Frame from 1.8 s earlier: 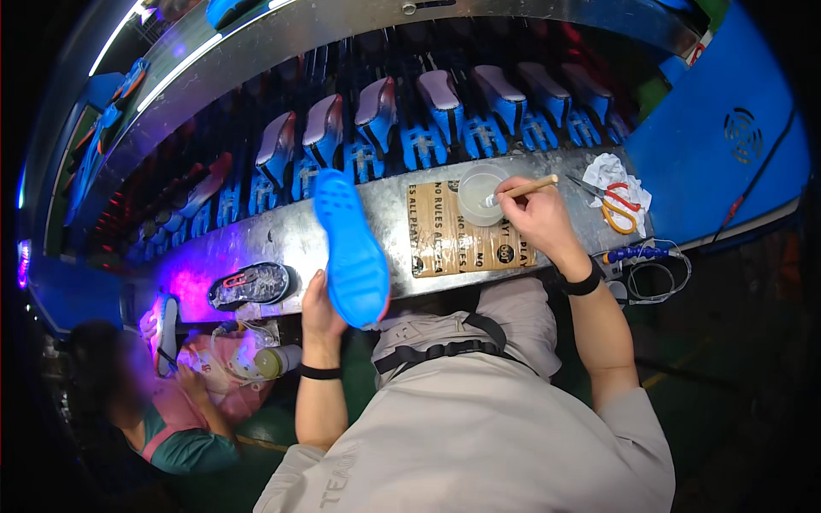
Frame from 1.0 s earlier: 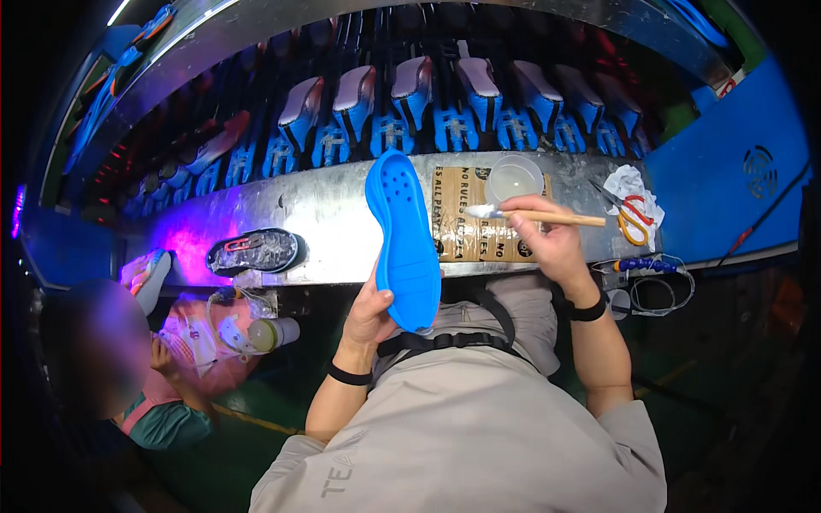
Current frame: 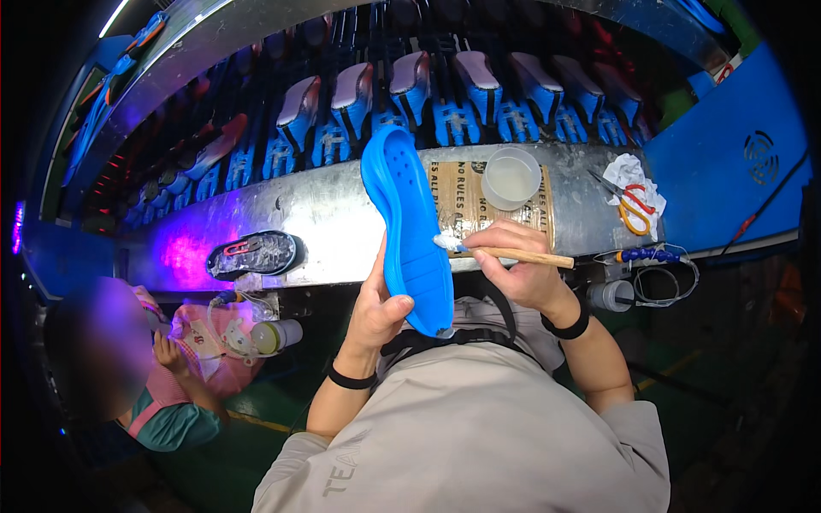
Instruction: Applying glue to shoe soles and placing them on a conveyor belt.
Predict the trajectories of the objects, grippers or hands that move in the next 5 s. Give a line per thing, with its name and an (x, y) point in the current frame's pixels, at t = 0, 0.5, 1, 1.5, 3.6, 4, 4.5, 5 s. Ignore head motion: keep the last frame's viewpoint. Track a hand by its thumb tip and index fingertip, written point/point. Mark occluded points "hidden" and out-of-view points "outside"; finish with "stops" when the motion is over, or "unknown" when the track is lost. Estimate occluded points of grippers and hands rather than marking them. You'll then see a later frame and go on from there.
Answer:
blue shoe sole: (410, 231) (381, 221) (359, 211) (368, 228) hidden hidden hidden hidden
blue shoe sole: hidden hidden hidden hidden (290, 218) (369, 288) (397, 269) (410, 273)
wooden-handled glue brush: (505, 253) (501, 286) (551, 249) (596, 218) (590, 193) (552, 178) (568, 194) (512, 218)
left hand: (413, 300)/(407, 231) (389, 293)/(382, 219) (377, 297)/(376, 215) (335, 256)/(385, 227) (189, 205)/(193, 203) (336, 268)/(379, 241) (381, 285)/(397, 248) (390, 292)/(411, 250)
right hand: (478, 254)/(473, 246) (473, 292)/(466, 285) (530, 251)/(520, 235) (589, 209)/(587, 197) (572, 183)/(567, 173) (528, 182)/(529, 180) (541, 178)/(540, 169) (482, 222)/(474, 209)

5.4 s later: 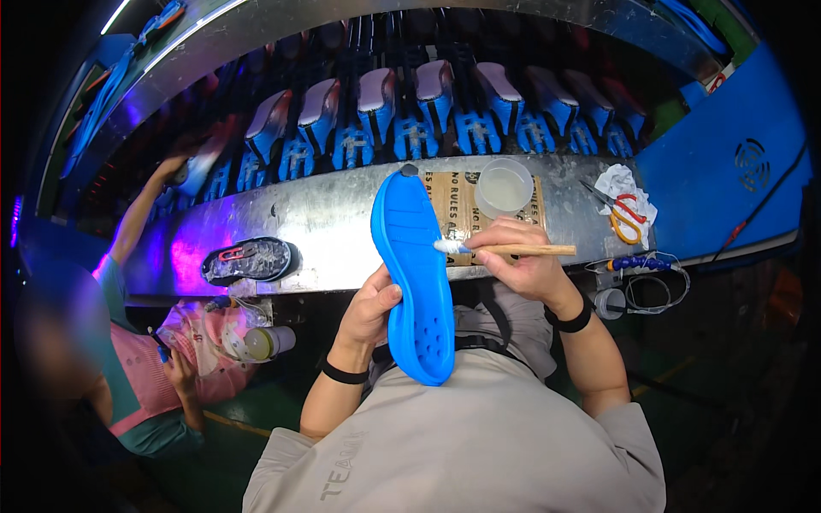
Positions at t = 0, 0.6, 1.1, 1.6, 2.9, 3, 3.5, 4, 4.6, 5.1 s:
blue shoe sole: (416, 276) (419, 283) (406, 268) (395, 261) (361, 245) (355, 247) (359, 233) (367, 232) (367, 237) (379, 258)
wooden-handled glue brush: (507, 249) (508, 221) (501, 250) (506, 288) (538, 245) (570, 225) (593, 216) (577, 220) stops
left hand: (399, 289)/(417, 254) (402, 298)/(426, 264) (392, 290)/(408, 249) (381, 278)/(396, 240) (340, 259)/(366, 225) (324, 248)/(372, 226) (353, 256)/(356, 212) (354, 241)/(360, 208) (350, 239)/(358, 210) (363, 255)/(372, 226)
right hand: (482, 254)/(475, 246) (482, 225)/(475, 215) (474, 258)/(467, 251) (476, 296)/(469, 289) (512, 255)/(503, 235) (549, 224)/(543, 201) (582, 207)/(582, 193) (569, 209)/(569, 197) (573, 210)/(574, 195) (566, 215)/(572, 199)

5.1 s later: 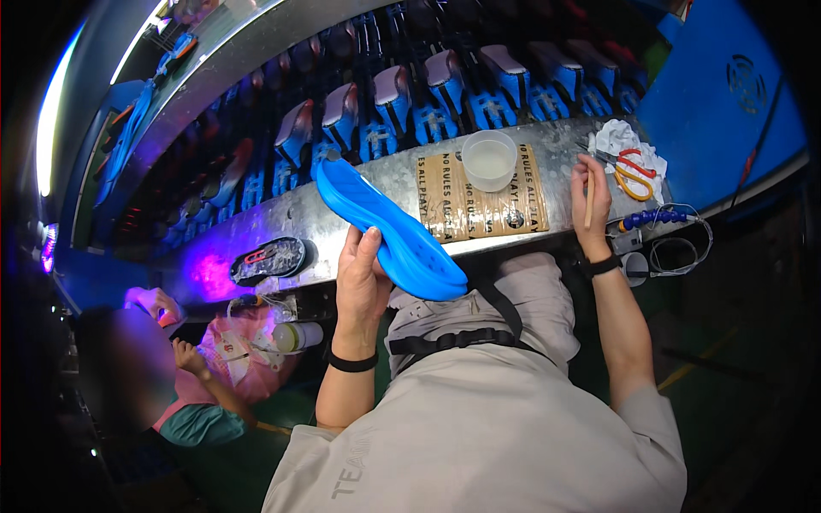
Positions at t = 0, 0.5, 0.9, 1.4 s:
blue shoe sole: (389, 231) (422, 238) (420, 244) (346, 230)
wooden-handled glue brush: (590, 183) (499, 234) (532, 204) (568, 171)
left hand: (372, 228)/(381, 204) (410, 246)/(406, 213) (403, 243)/(411, 217) (320, 242)/(359, 212)
right hand: (575, 177)/(579, 160) (465, 277)/(477, 217) (503, 210)/(518, 178) (546, 192)/(566, 154)

